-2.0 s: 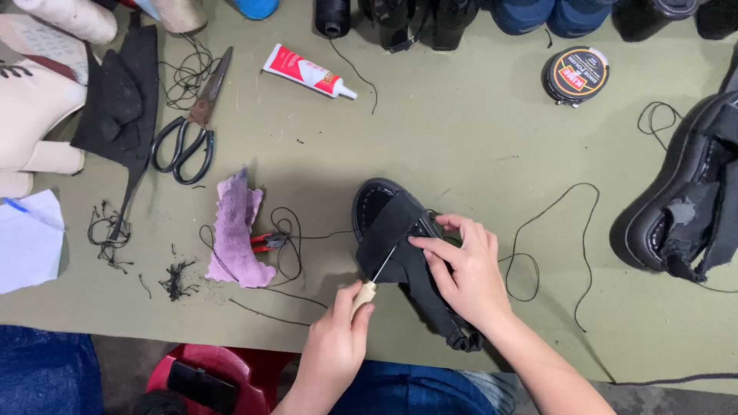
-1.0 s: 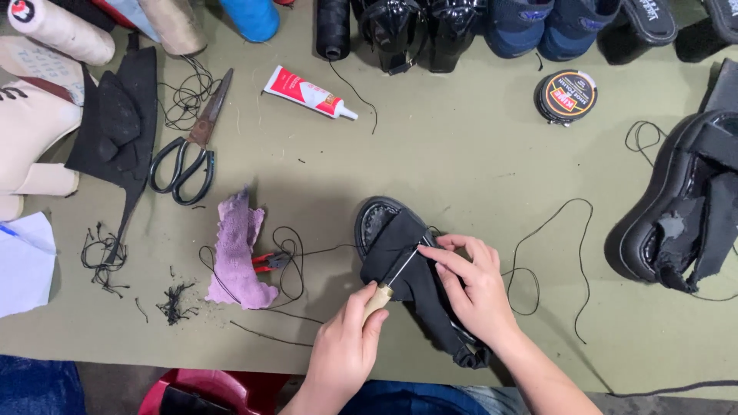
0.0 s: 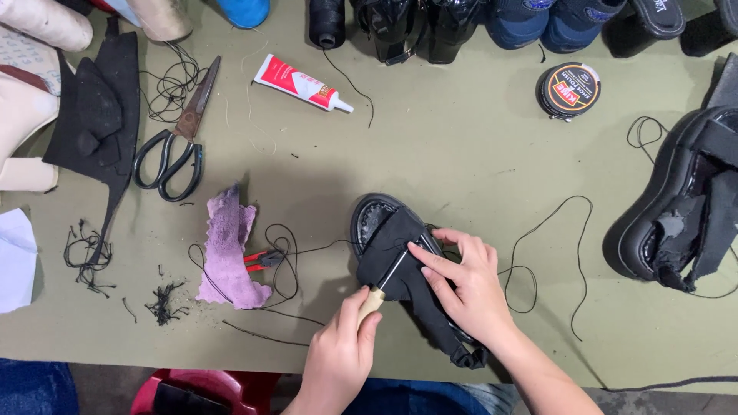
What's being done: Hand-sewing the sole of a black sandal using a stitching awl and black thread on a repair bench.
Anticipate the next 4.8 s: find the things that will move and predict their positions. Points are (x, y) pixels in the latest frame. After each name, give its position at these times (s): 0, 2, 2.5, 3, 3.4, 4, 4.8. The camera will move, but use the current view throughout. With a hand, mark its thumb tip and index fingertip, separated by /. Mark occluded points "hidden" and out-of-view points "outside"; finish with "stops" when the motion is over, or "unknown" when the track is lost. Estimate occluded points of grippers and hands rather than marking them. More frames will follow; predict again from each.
black sandal with stitched sole: (411, 277) (412, 278) (410, 282) (424, 285) (428, 279) (416, 291) (372, 285)
wooden-handled stitching awl: (376, 296) hidden hidden hidden (366, 182) (347, 211) (290, 205)
long black sewing thread: (286, 251) (281, 265) (280, 284) (279, 300) (288, 191) (278, 202) (248, 205)
left hand: (374, 318)/(366, 293) outside unknown
right hand: (429, 268)/(409, 250) (425, 271)/(412, 249) (425, 276)/(411, 251) (459, 253)/(451, 229) (445, 249)/(446, 219) (431, 278)/(435, 265) (400, 286)/(412, 284)

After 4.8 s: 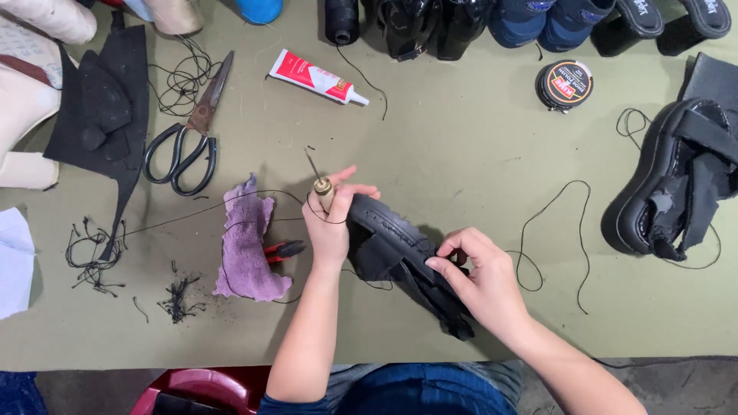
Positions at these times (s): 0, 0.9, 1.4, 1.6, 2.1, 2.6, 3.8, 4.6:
black sandal with stitched sole: (406, 261) (435, 256) stops
wooden-handled stitching awl: (323, 187) (350, 183) (350, 181) (350, 180) (352, 183) (351, 183) (346, 187) (344, 185)
long black sewing thread: (271, 193) (459, 240) (455, 235) (455, 234) (462, 237) (511, 260) (560, 295) (546, 296)
left hand: (349, 183)/(354, 169) (395, 213)/(388, 181) (396, 208)/(389, 176) (397, 208)/(389, 175) (396, 211)/(391, 177) (394, 207)/(392, 179) (388, 210)/(387, 182) (386, 205)/(385, 179)
right hand: (432, 260)/(444, 258) (466, 256)/(472, 255) (469, 237)/(470, 239) (458, 244)/(463, 226) (470, 239)/(478, 252) (632, 287)/(632, 305) outside outside/(717, 327)

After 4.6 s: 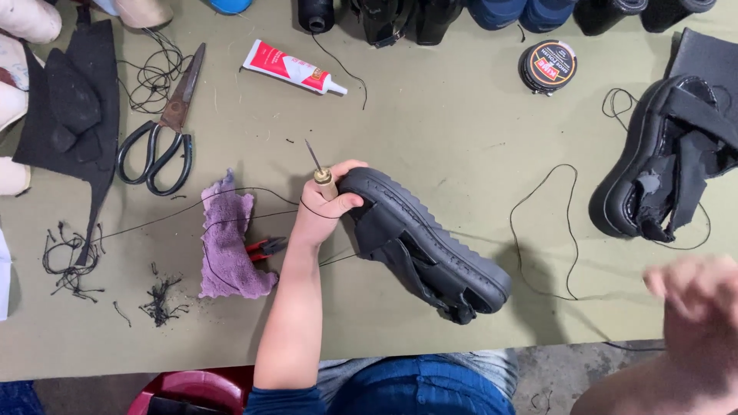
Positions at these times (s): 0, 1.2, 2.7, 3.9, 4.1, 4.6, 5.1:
black sandal with stitched sole: (421, 244) (406, 248) (394, 241) (401, 259) (400, 260) (396, 253) (396, 247)
wooden-handled stitching awl: (323, 178) (286, 293) (297, 195) (234, 333) (219, 375) (356, 309) (199, 366)
long black sewing thread: (533, 282) (353, 272) (282, 216) (325, 294) stops
left hand: (366, 196)/(365, 170) (324, 289)/(323, 290) (330, 200)/(340, 211) (235, 348)/(251, 298) (237, 402)/(239, 356) (360, 326)/(355, 295) (204, 384)/(206, 325)
right hand: (734, 298)/(703, 306) (434, 255)/(438, 257) (413, 323)/(423, 324) (451, 284)/(453, 286) (428, 268)/(441, 217) (424, 267)/(417, 232) (430, 262)/(419, 232)

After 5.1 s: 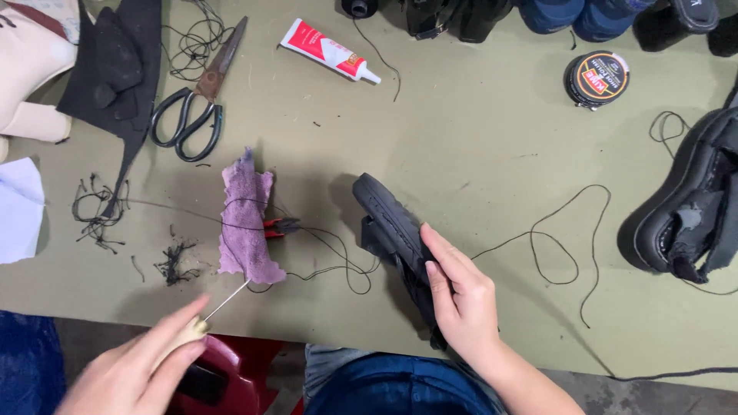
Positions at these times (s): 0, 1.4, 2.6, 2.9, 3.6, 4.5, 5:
black sandal with stitched sole: (401, 244) (396, 245) (393, 244) (394, 244) (394, 244) (364, 208) (392, 251)
wooden-handled stitching awl: (194, 330) (377, 296) (378, 297) (378, 297) (382, 295) (376, 234) (369, 169)
left hand: (196, 348)/(206, 292) (371, 303)/(388, 280) (371, 306)/(393, 284) (371, 305)/(393, 285) (376, 302)/(394, 278) (421, 277)/(419, 284) (341, 161)/(309, 179)
right hand: (433, 265)/(427, 233) (426, 265)/(421, 231) (425, 265)/(420, 233) (426, 266)/(419, 234) (426, 266)/(419, 234) (428, 280)/(412, 271) (419, 271)/(417, 238)

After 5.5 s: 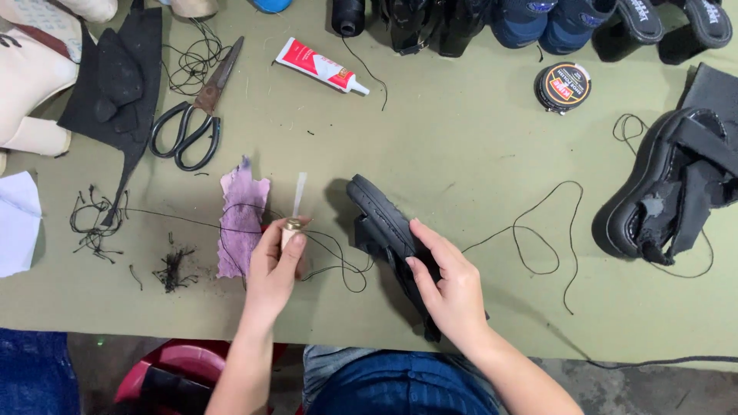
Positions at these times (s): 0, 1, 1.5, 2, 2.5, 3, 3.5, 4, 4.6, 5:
wooden-handled stitching awl: (293, 225) (336, 185) stops
left hand: (301, 236)/(309, 224) (362, 181)/(352, 190) stops
right hand: (413, 260)/(413, 226) (406, 266)/(411, 271) (425, 273)/(416, 258) (431, 277)/(415, 253) (437, 279)/(408, 250) (430, 290)/(407, 252) (420, 275)/(393, 246) (431, 288)/(408, 259) (442, 292)/(409, 261) (443, 295)/(407, 257)

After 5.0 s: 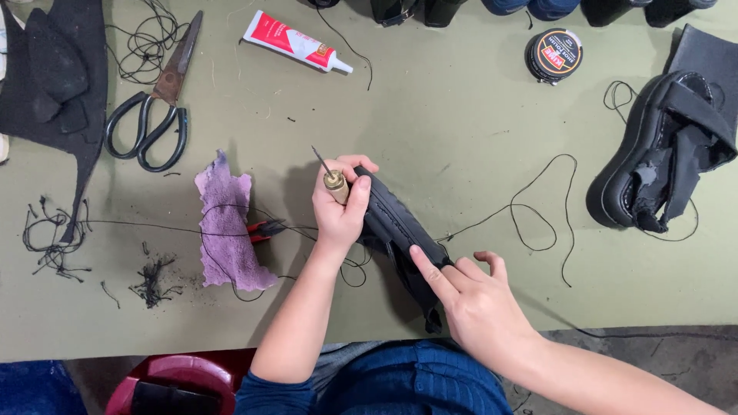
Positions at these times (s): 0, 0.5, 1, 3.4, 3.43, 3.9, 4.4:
black sandal with stitched sole: (401, 236) (400, 233) (400, 237) (409, 250) stops
right hand: (457, 285)/(418, 250) (449, 300)/(416, 250) (462, 283)/(418, 247) (540, 272)/(524, 277) (539, 272)/(524, 277) (546, 271)/(531, 277) (548, 273)/(532, 279)

